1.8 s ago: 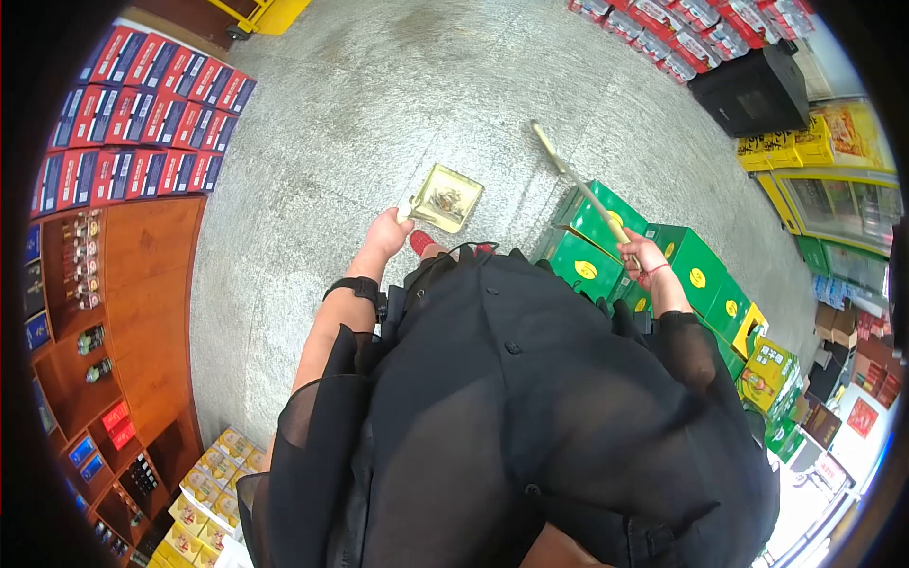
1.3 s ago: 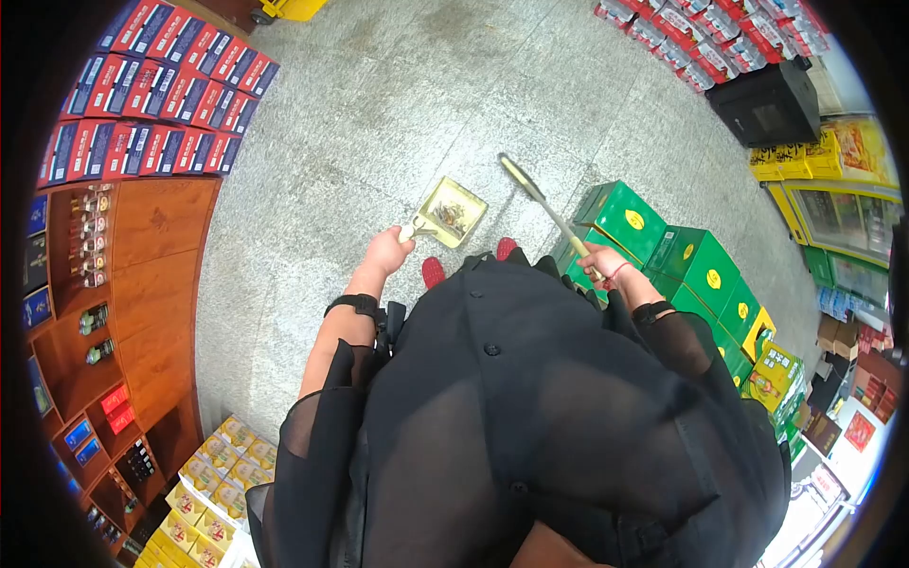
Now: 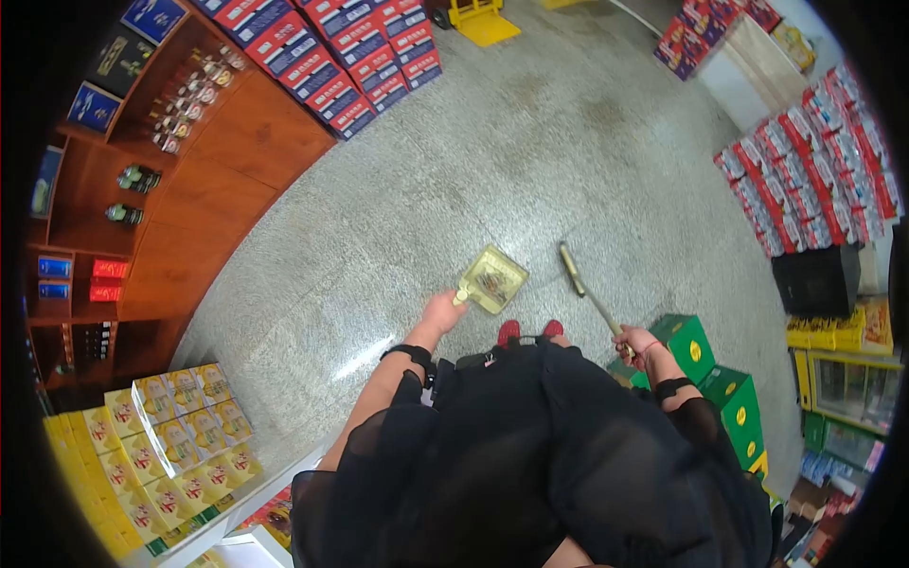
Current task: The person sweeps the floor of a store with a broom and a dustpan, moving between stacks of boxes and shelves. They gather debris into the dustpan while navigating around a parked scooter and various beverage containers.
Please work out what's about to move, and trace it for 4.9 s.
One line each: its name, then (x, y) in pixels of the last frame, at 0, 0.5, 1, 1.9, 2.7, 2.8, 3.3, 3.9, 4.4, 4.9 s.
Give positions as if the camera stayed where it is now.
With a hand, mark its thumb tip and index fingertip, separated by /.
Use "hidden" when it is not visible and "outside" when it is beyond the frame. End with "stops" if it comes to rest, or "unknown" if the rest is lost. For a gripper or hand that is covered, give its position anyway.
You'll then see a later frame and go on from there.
pale green long-handled dustpan: (491, 280) (471, 253) (458, 219) (411, 191) (336, 190) (333, 192) (327, 171) (351, 113) (352, 106) (349, 105)
pale green broom: (594, 301) (550, 242) (613, 166) (471, 147) (369, 159) (362, 158) (409, 77) (376, 82) (420, 34) (401, 43)
left hand: (465, 306)/(456, 300) (460, 282)/(451, 280) (465, 243)/(453, 249) (417, 207)/(410, 212) (339, 205)/(336, 211) (339, 204)/(336, 210) (330, 187)/(327, 195) (342, 131)/(339, 142) stops
right hand: (614, 339)/(615, 334) (628, 275)/(619, 260) (626, 188)/(627, 186) (551, 143)/(544, 139) (412, 155)/(412, 155) (405, 144)/(405, 145) (435, 79)/(437, 79) (415, 63)/(413, 70) (454, 26)/(455, 29) (413, 53)/(417, 51)

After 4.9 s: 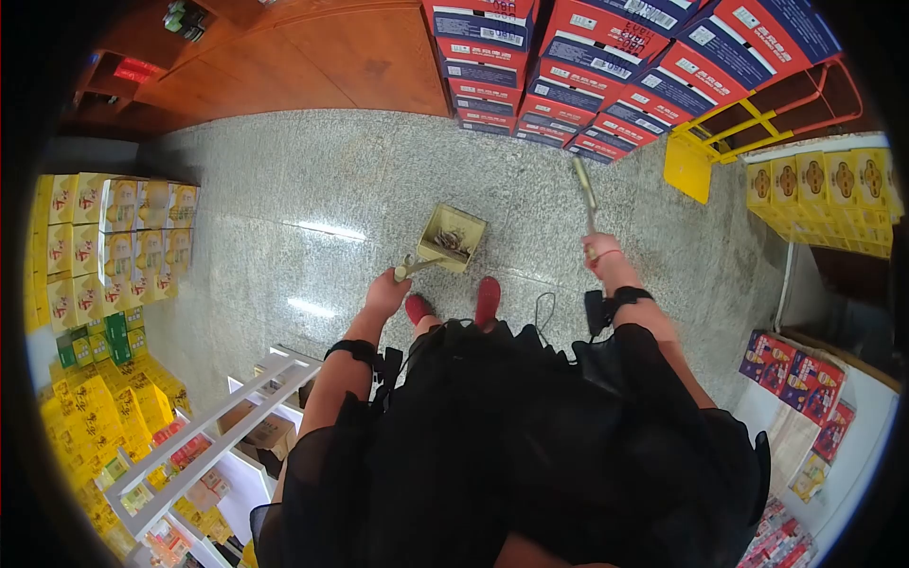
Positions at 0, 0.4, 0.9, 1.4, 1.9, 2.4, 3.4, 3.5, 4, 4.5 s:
pale green long-handled dustpan: (449, 239) (426, 233) (348, 223) (275, 235) (264, 236) (265, 199) (248, 179) (242, 178) (205, 193) (184, 209)
pale green broom: (589, 203) (485, 220) (435, 180) (347, 184) (294, 205) (326, 111) (281, 93) (275, 96) (217, 164) (215, 129)
left hand: (410, 281)/(400, 278) (397, 265)/(390, 260) (326, 252)/(322, 249) (267, 272)/(265, 273) (255, 268)/(255, 271) (248, 232)/(249, 237) (233, 203)/(234, 210) (228, 202)/(230, 209) (199, 209)/(200, 213) (180, 237)/(181, 242)
right hand: (581, 238)/(586, 241) (523, 274)/(523, 265) (492, 246)/(502, 225) (365, 221)/(370, 216) (335, 213)/(341, 198) (343, 131)/(349, 126) (305, 98)/(306, 97) (294, 104)/(297, 101) (231, 142)/(242, 139) (223, 135)/(227, 131)

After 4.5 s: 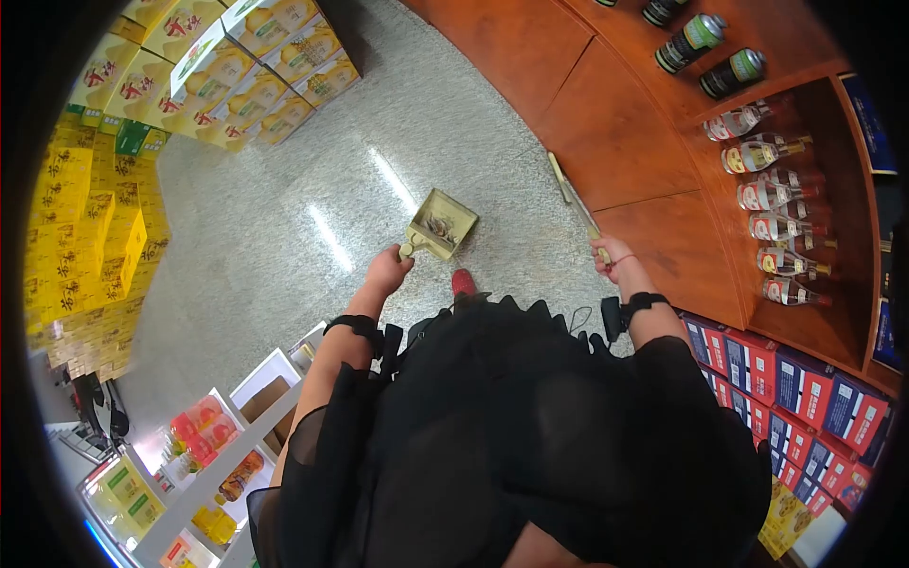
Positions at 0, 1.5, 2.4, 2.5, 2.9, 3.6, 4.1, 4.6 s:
pale green long-handled dustpan: (442, 224) (402, 122) (368, 97) (355, 94) (310, 86) (308, 50) (325, 23) (330, 19)
pale green broom: (577, 203) (474, 88) (455, 47) (433, 51) (349, 69) outside outside outside
left hand: (412, 261)/(401, 259) (377, 149)/(370, 155) (338, 118)/(333, 125) (328, 114)/(323, 122) (294, 99)/(292, 105) (282, 74)/(279, 82) (303, 40)/(298, 48) (302, 44)/(296, 52)
right hand: (591, 244)/(590, 236) (507, 121)/(502, 116) (464, 71)/(467, 69) (447, 73)/(449, 72) (386, 62)/(395, 66) (398, 9)/(405, 9) outside outside

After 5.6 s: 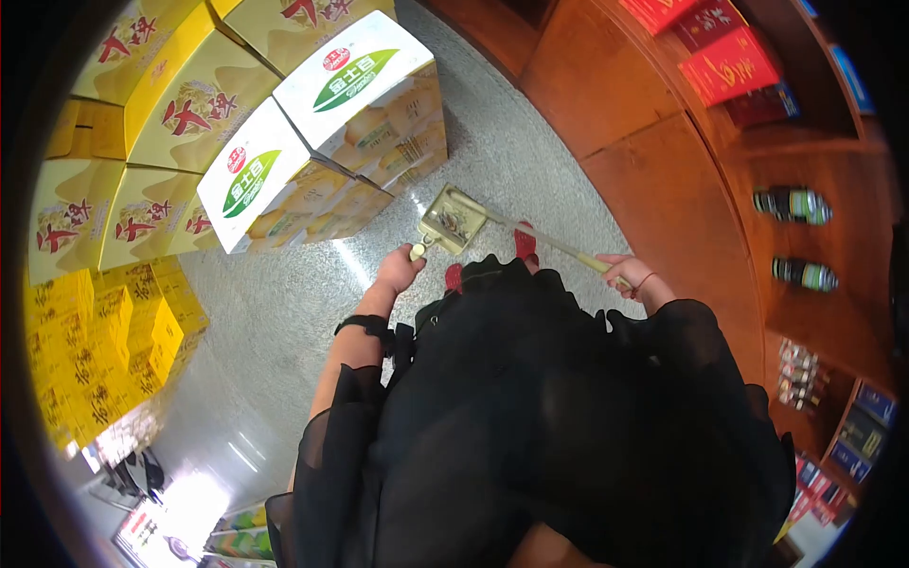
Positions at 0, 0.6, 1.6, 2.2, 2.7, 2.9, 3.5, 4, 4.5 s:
pale green long-handled dustpan: (452, 222) (471, 259) (460, 352) (421, 354) (372, 365) (370, 372) (386, 421) (366, 451) (339, 461)
pale green broom: (528, 231) (591, 285) (574, 408) (475, 399) (422, 427) (445, 453) (400, 463) (381, 499) (355, 496)
left hand: (423, 262)/(414, 256) (427, 281)/(420, 272) (401, 343)/(395, 336) (369, 356)/(366, 342) (329, 353)/(328, 342) (325, 359)/(326, 349) (349, 408)/(352, 394) (340, 438)/(342, 426) (310, 445)/(312, 434)
right hand: (605, 281)/(595, 262) (586, 328)/(593, 316) (553, 449)/(562, 436) (443, 441)/(455, 428) (404, 481)/(424, 466) (409, 489)/(431, 481) (369, 484)/(381, 477) (350, 521)/(369, 514) (330, 510)/(338, 505)

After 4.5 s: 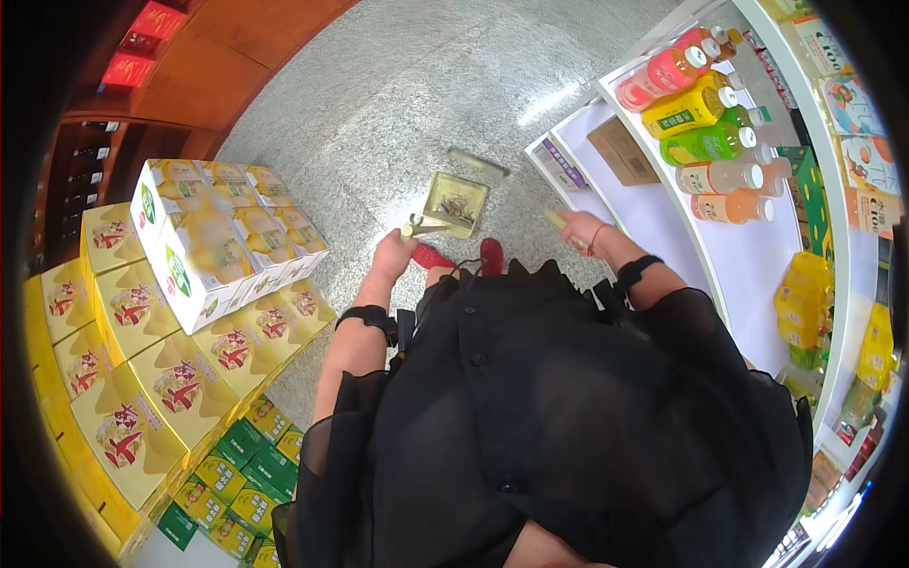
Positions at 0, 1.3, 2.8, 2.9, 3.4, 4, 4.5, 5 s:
pale green long-handled dustpan: (453, 206) (396, 327) (458, 355) (452, 362) (414, 407) (374, 438) (370, 461) (371, 473)
pale green broom: (514, 185) (447, 334) (529, 319) (531, 298) (454, 345) (376, 387) (340, 387) (360, 456)
left hand: (414, 241)/(405, 239) (378, 361)/(372, 355) (445, 393)/(437, 390) (442, 403)/(434, 400) (418, 440)/(413, 437) (389, 464)/(385, 460) (396, 489)/(395, 486) (394, 493)/(394, 491)
right hand: (560, 238)/(554, 226) (496, 372)/(493, 340) (604, 340)/(594, 311) (594, 326)/(588, 294) (492, 370)/(486, 355) (427, 393)/(418, 364) (374, 398)/(371, 390) (381, 450)/(370, 432)

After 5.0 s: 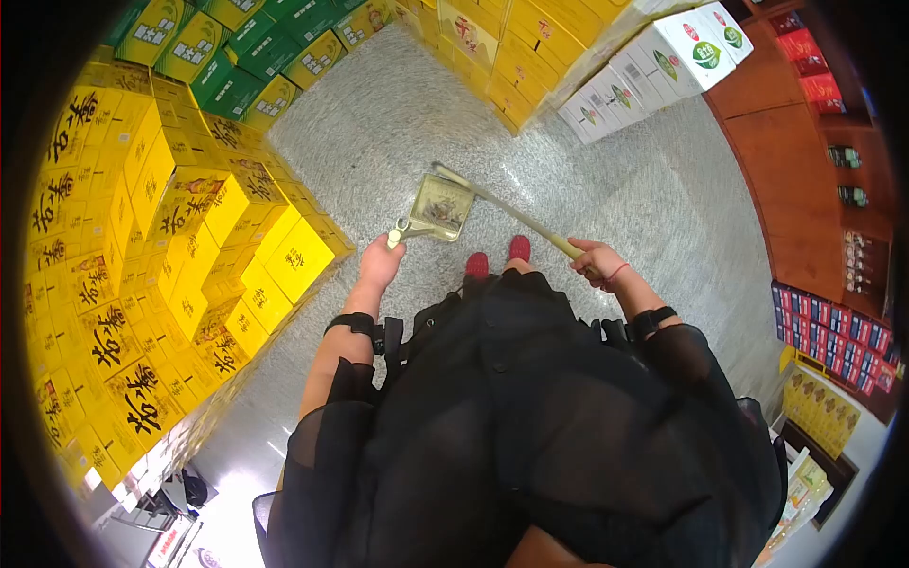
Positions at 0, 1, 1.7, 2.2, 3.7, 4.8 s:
pale green long-handled dustpan: (439, 209) (404, 141) (360, 132) (305, 146) (294, 95) (294, 150)
pale green broom: (508, 210) (449, 99) (426, 45) (347, 107) outside (270, 93)
left hand: (402, 247)/(394, 240) (368, 189)/(362, 198) (338, 182)/(335, 192) (292, 181)/(289, 190) (286, 135)/(285, 148) (313, 189)/(317, 201)
right hand: (574, 268)/(568, 242) (503, 123)/(484, 112) (448, 71)/(450, 65) (395, 105)/(391, 101) outside (313, 78)/(298, 85)

